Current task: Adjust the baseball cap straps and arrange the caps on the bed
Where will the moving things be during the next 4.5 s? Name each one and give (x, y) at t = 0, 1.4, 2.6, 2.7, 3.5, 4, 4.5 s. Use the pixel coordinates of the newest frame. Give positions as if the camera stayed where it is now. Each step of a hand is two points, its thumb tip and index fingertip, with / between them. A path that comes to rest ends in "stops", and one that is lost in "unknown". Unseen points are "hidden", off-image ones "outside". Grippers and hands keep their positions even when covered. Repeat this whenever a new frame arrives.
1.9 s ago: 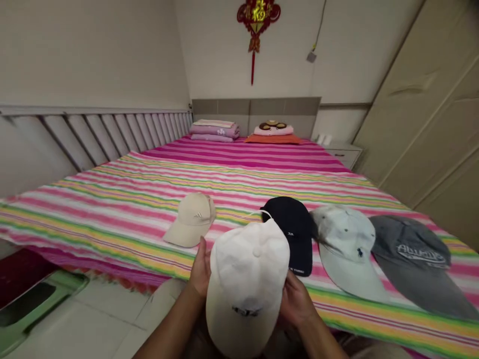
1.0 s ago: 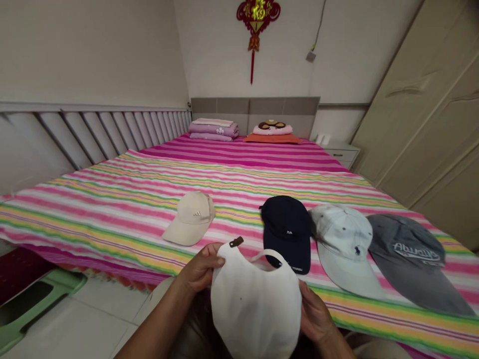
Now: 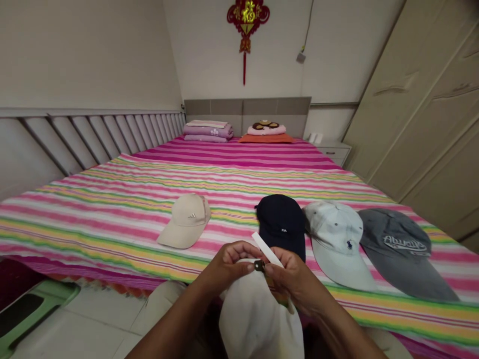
white CK baseball cap: (258, 317) (262, 324) (263, 330) (263, 331) (259, 330) (258, 331) (259, 335)
left hand: (257, 267)/(260, 255) (254, 274)/(251, 261) (261, 284)/(261, 268) (260, 279)/(258, 265) (255, 275)/(252, 262) (256, 279)/(254, 266) (248, 278)/(255, 262)
right hand: (266, 265)/(265, 263) (272, 265)/(283, 275) (263, 268)/(269, 280) (265, 264)/(271, 276) (264, 268)/(271, 278) stops

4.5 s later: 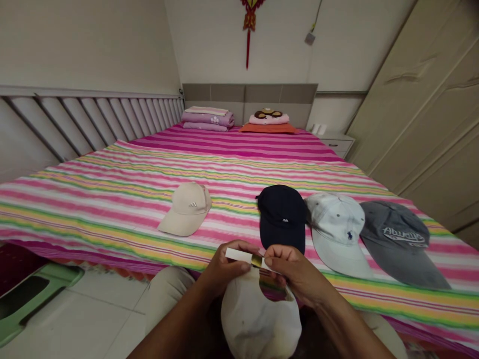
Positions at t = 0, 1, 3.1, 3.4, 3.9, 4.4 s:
white CK baseball cap: (260, 318) (248, 297) (224, 247) (224, 227) (233, 206) (233, 212)
left hand: (250, 265)/(257, 250) (232, 237)/(228, 244) (209, 235)/(213, 225) (210, 219)/(216, 214) (223, 210)/(220, 203) (216, 222)/(213, 216)
right hand: (262, 258)/(268, 266) (271, 255)/(264, 264) (253, 254)/(244, 255) (251, 249)/(248, 254) (244, 229)/(250, 225) (252, 244)/(255, 233)

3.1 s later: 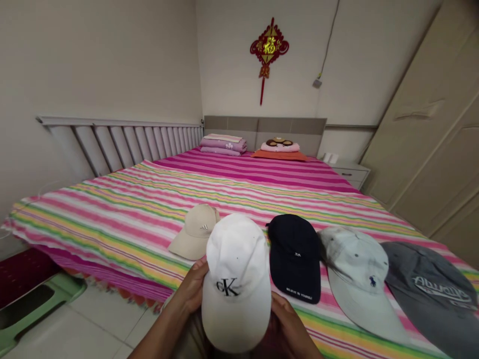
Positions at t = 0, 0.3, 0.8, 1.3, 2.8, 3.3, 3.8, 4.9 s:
white CK baseball cap: (237, 277) (237, 255) (245, 234) (246, 240) stops
beige baseball cap: (195, 230) (195, 230) (195, 230) (195, 230) (252, 306) (271, 356) outside outside
left hand: (219, 262)/(224, 251) (221, 244)/(227, 239) (234, 235)/(231, 227) (227, 248)/(223, 241) (231, 350)/(240, 335) (229, 293)/(239, 292) (251, 320)/(261, 306) (279, 323)/(277, 302)
right hand: (264, 289)/(254, 290) (262, 284)/(258, 289) (254, 259)/(260, 255) (262, 277)/(266, 264) (281, 345)/(267, 327) outside outside/(312, 358) (306, 331)/(305, 334)

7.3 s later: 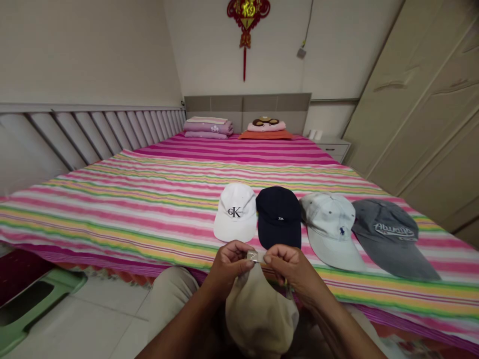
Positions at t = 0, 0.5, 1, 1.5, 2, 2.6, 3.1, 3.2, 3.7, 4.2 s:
left hand: (254, 264)/(251, 251) (257, 264)/(253, 251) (257, 266)/(254, 252) (256, 263)/(251, 253) (260, 266)/(255, 255) (258, 266)/(254, 256) (254, 264)/(251, 254) (256, 265)/(254, 255) (254, 268)/(252, 257) (248, 260)/(257, 261)
right hand: (263, 255)/(267, 265) (263, 253)/(267, 263) (263, 252)/(270, 264) (261, 255)/(268, 264) (262, 255)/(268, 266) (264, 261)/(269, 259) (264, 258)/(270, 259) (264, 260)/(271, 259) (262, 265)/(269, 264) (261, 267)/(270, 263)

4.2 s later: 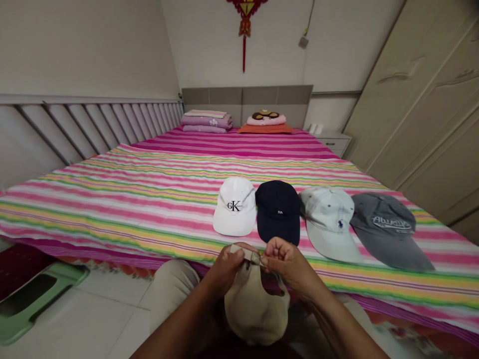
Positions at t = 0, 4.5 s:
beige baseball cap: (256, 303) (186, 234)
left hand: (247, 252)/(256, 253) (161, 240)/(163, 225)
right hand: (260, 259)/(269, 255) (240, 254)/(240, 257)

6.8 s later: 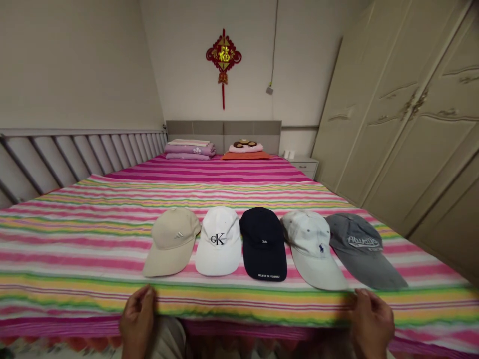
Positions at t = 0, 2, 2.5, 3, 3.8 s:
left hand: (153, 290)/(149, 287) (194, 273)/(195, 269) (199, 270)/(199, 274) (198, 273)/(197, 277) (197, 274)/(199, 278)
right hand: (355, 287)/(356, 289) (356, 274)/(368, 278) (316, 294)/(320, 304) (280, 279)/(283, 291) (310, 277)/(315, 288)

